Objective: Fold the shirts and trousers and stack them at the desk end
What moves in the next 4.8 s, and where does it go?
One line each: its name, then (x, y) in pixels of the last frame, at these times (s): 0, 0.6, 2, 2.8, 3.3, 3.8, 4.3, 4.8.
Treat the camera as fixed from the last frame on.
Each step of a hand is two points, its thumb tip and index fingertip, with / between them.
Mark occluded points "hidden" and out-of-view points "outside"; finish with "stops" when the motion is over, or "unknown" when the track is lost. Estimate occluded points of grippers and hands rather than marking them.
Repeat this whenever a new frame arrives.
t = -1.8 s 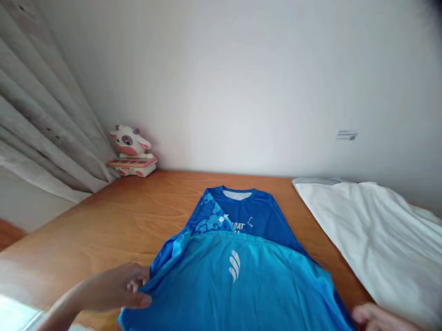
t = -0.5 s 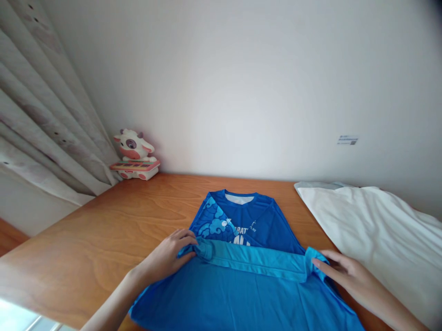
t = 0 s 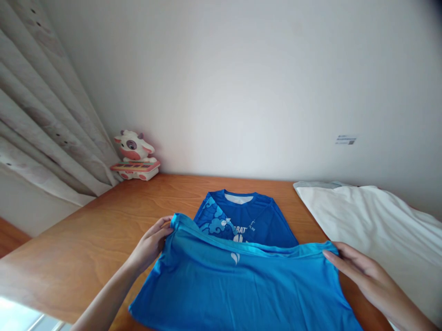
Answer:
blue sports shirt: (242, 267) (242, 262) (243, 239) (244, 232) (242, 233) (243, 249) stops
left hand: (175, 228)/(177, 221) (182, 246)/(185, 239) (196, 182)/(196, 184) (172, 255)/(181, 248) (171, 247)/(174, 254) (193, 272)/(197, 271) (212, 224)/(208, 210) (220, 207)/(215, 199)
right hand: (325, 251)/(320, 251) (325, 264)/(326, 261) (284, 193)/(287, 197) (310, 272)/(299, 257) (334, 289)/(320, 280) unknown

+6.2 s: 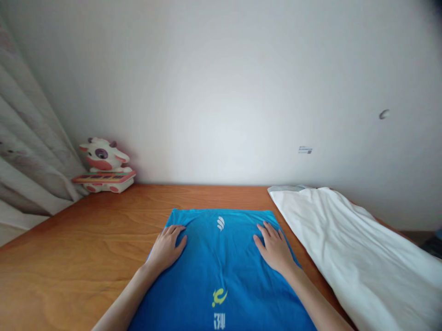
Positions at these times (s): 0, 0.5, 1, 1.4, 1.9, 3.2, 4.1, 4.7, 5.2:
blue sports shirt: (221, 271) (227, 261) (238, 253) (266, 239) (362, 240) (379, 264) stops
left hand: (185, 234)/(186, 229) (196, 223)/(193, 225) (210, 214)/(208, 216) (234, 192)/(230, 190) (341, 193)/(337, 183) (323, 212)/(317, 207) (240, 231)/(243, 227) (211, 240)/(218, 232) (210, 237)/(213, 228)
right hand: (256, 236)/(258, 226) (261, 234)/(261, 230) (278, 244)/(276, 241) (329, 263)/(317, 252) (410, 230)/(419, 233) (392, 259)/(393, 246) (344, 231)/(342, 223) (262, 226)/(263, 221) (240, 238)/(247, 248)

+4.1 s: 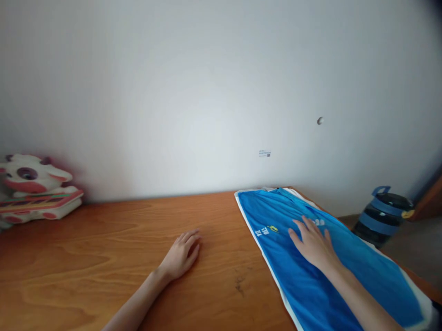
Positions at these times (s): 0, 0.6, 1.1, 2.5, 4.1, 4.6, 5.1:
blue sports shirt: (321, 262) (321, 262) (321, 262) (321, 262) (288, 250) (188, 275) (150, 259)
left hand: (197, 246)/(202, 241) (163, 262)/(173, 251) (164, 259)/(171, 247) (166, 256)/(172, 246) (164, 258)/(170, 247) (172, 268)/(177, 247) (138, 247)/(136, 225)
right hand: (293, 229)/(294, 221) (221, 237)/(224, 230) (198, 254)/(205, 264) (283, 222)/(298, 228) (285, 193)/(282, 201) (164, 236)/(175, 254) (293, 229)/(303, 232)

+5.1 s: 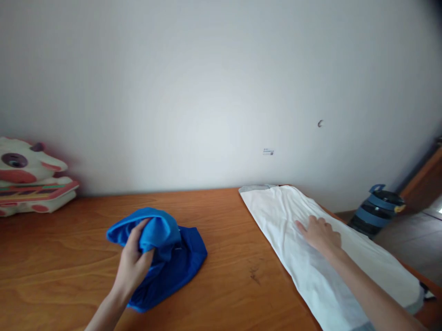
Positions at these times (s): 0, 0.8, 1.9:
blue sports shirt: (160, 253) (177, 249) (130, 227)
white shirt: (325, 253) (317, 241) hidden
left hand: (153, 240)/(150, 217) (192, 271)/(189, 232) unknown
right hand: (300, 222)/(308, 225) (272, 186)/(269, 197) (296, 226)/(307, 231)

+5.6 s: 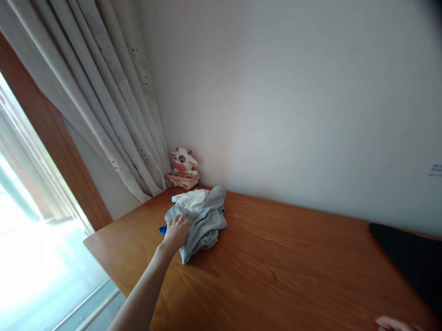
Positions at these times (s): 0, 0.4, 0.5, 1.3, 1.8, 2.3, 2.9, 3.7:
grey shirt: (200, 225) (212, 227) stops
plain black garment: (414, 262) (414, 262) (414, 262) hidden outside (289, 258) (190, 194) (187, 210)
left hand: (183, 231)/(194, 223) (255, 255)/(263, 249) (284, 281)/(294, 277) (287, 282)/(295, 278) (290, 288)/(292, 268) (269, 243)/(268, 231) (210, 193)/(203, 175) (253, 242)/(258, 235)

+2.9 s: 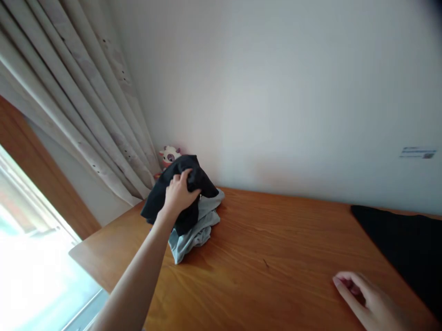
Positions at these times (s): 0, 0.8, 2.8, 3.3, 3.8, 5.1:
plain black garment: (180, 193) (150, 218) stops
black garment with white stripe: (407, 248) (407, 248) (291, 273) (191, 171) (193, 210) (193, 210)
black trousers: hidden hidden (428, 250) (428, 250) (428, 250) outside
left hand: (199, 190)/(190, 173) (246, 234)/(250, 227) (261, 242)/(263, 233) (178, 177)/(175, 162) (220, 227)/(218, 204) (272, 254)/(275, 245)
right hand: (335, 281)/(335, 284) outside (370, 257)/(374, 262) unknown

